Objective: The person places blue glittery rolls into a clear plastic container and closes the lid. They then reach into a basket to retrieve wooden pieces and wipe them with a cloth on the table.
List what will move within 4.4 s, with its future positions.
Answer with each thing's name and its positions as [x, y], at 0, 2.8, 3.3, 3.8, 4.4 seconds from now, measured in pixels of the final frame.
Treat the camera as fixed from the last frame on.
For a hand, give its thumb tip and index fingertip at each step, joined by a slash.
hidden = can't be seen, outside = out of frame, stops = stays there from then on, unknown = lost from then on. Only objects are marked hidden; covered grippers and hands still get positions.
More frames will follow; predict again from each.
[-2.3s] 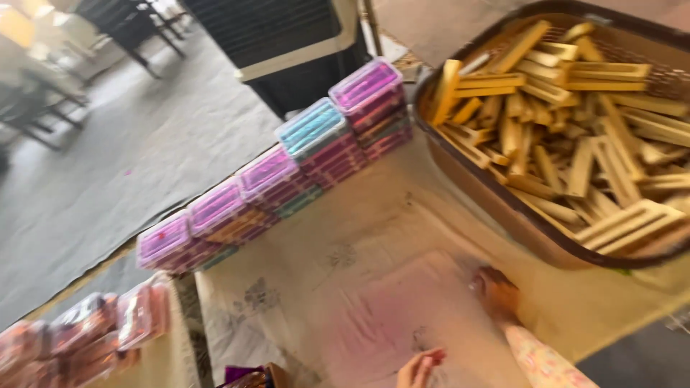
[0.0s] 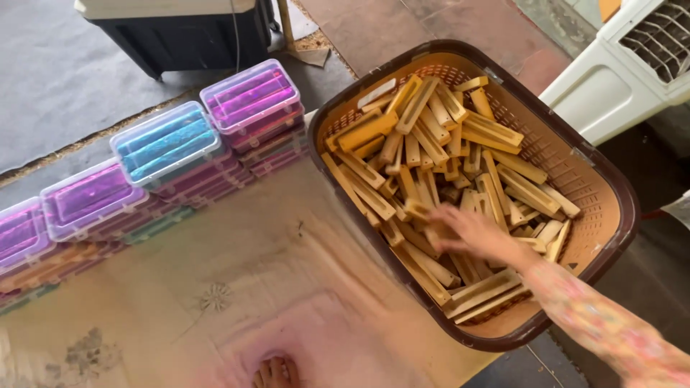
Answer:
right hand: [431, 245]/[425, 213] [474, 251]/[457, 228] [457, 160]/[483, 140] [435, 222]/[427, 213] [446, 133]/[466, 111]

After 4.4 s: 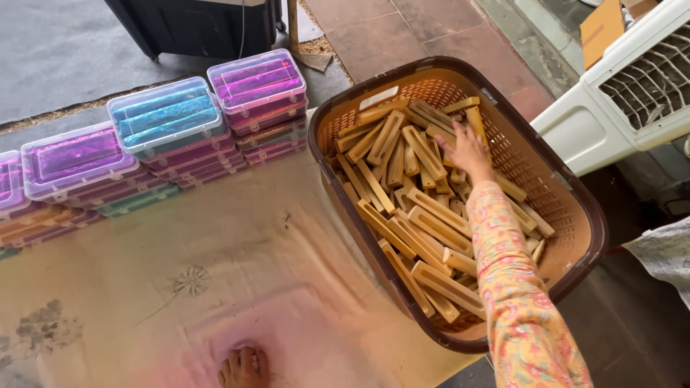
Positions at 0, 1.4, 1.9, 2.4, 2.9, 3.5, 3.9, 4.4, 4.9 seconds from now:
slotted wooden piece: hidden hidden hidden hidden hidden hidden [419, 207] [466, 198] [443, 213]
rounded wooden piece: hidden hidden hidden hidden hidden [455, 197] [450, 212] stops
right hand: [435, 136]/[455, 120] [404, 250]/[409, 225] [380, 267]/[394, 247] [371, 258]/[385, 240] [402, 253]/[421, 228] [444, 230]/[462, 213] [443, 245]/[439, 224] [453, 224]/[479, 211] [429, 240]/[453, 222]

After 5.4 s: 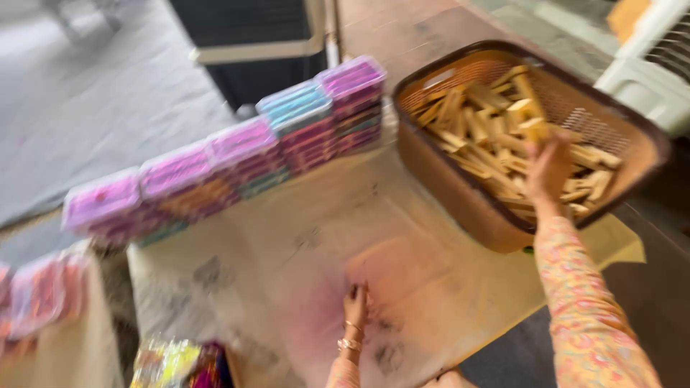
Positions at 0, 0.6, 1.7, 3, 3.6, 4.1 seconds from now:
slotted wooden piece: [536, 133] hidden [326, 285] [343, 287] [349, 283] [347, 282]
slotted wooden piece: [522, 113] [344, 286] [348, 278] stops
pale pink wiping cloth: hidden outside [409, 285] [375, 271] [364, 295] [372, 284]
left hand: [359, 284]/[363, 291] outside/[220, 387] [274, 344]/[249, 331] [356, 312]/[341, 297] stops
right hand: [526, 142]/[544, 131] [351, 290]/[335, 271] [405, 293]/[408, 283] [377, 283]/[368, 273] [369, 308]/[358, 298] [374, 297]/[363, 286]

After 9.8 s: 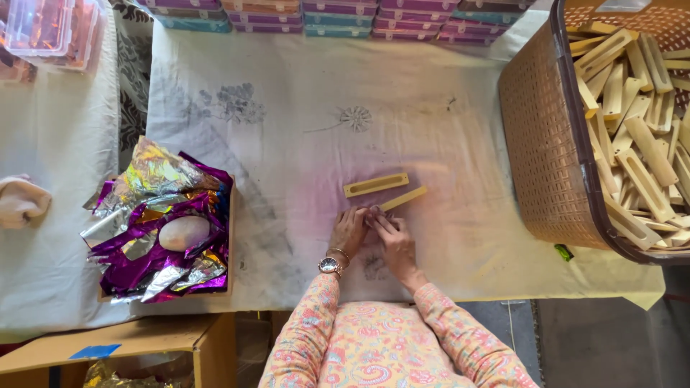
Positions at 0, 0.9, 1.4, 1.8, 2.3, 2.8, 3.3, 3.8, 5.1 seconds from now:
pale pink wiping cloth: [373, 214] [417, 192] [415, 191] [379, 213] [371, 217] [396, 204] [411, 193] stops
right hand: [386, 229]/[375, 211] [410, 208]/[407, 193] [412, 204]/[408, 189] [390, 228]/[381, 211] [385, 235]/[371, 218] [399, 222]/[390, 209] [411, 211]/[405, 195] [415, 206]/[412, 189] [414, 209]/[407, 196]

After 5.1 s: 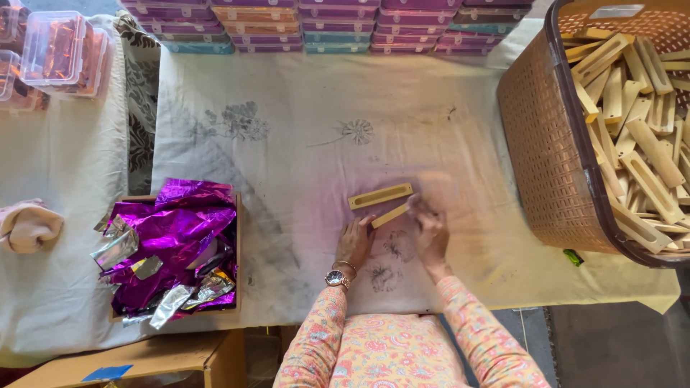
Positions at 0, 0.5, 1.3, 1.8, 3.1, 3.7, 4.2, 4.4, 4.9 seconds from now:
pale pink wiping cloth: [415, 203] [416, 203] [397, 213] [416, 206] [440, 208] [385, 227] [400, 219] [387, 222] [384, 223]
right hand: [416, 218]/[408, 205] [416, 217]/[409, 204] [403, 230]/[394, 211] [419, 221]/[411, 205] [440, 221]/[434, 207] [392, 239]/[387, 225] [397, 229]/[390, 214] stops

